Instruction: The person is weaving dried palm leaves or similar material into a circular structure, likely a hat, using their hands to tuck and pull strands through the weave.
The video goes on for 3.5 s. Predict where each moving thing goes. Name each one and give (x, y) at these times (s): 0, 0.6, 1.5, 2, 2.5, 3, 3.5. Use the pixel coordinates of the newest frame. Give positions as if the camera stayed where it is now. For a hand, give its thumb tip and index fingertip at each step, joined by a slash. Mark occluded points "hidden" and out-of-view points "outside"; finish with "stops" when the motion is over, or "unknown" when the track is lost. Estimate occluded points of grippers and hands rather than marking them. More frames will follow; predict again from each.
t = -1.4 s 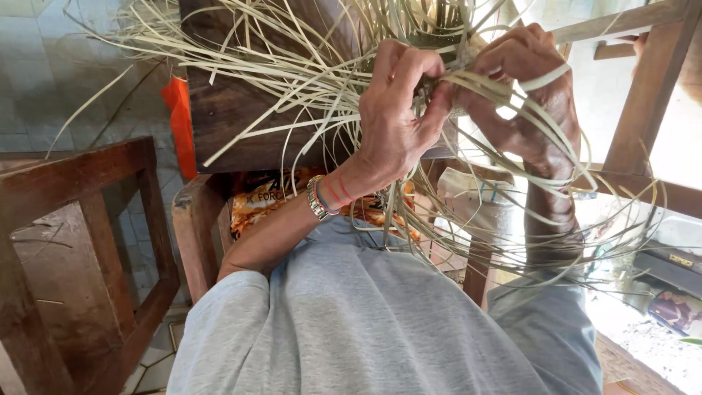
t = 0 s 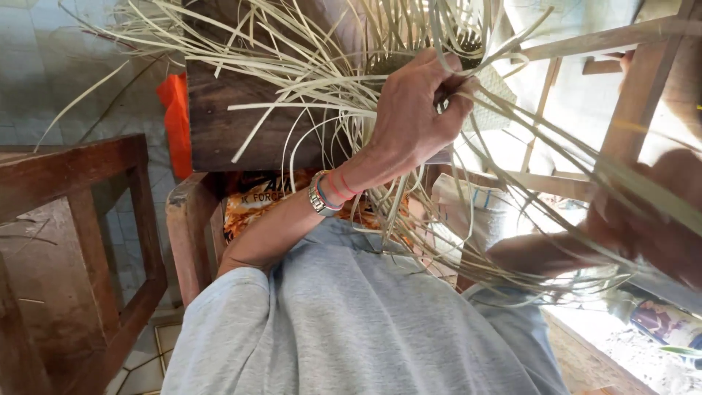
woven palm-leaf piece with long loose strands: (455, 79) (455, 83) (461, 39) (445, 40) (446, 42) (451, 52) (437, 43)
left hand: (469, 88)/(462, 100) (492, 113)/(478, 111) (430, 40)/(438, 45) (420, 66)/(420, 57) (407, 74)/(431, 60) (439, 61)/(446, 57) (445, 78)/(462, 46)
right hand: (609, 189)/(651, 232) (508, 176)/(563, 150) (474, 62)/(508, 21) (442, 70)/(446, 49) (424, 83)/(439, 82) (424, 89)/(448, 88) (497, 89)/(492, 93)

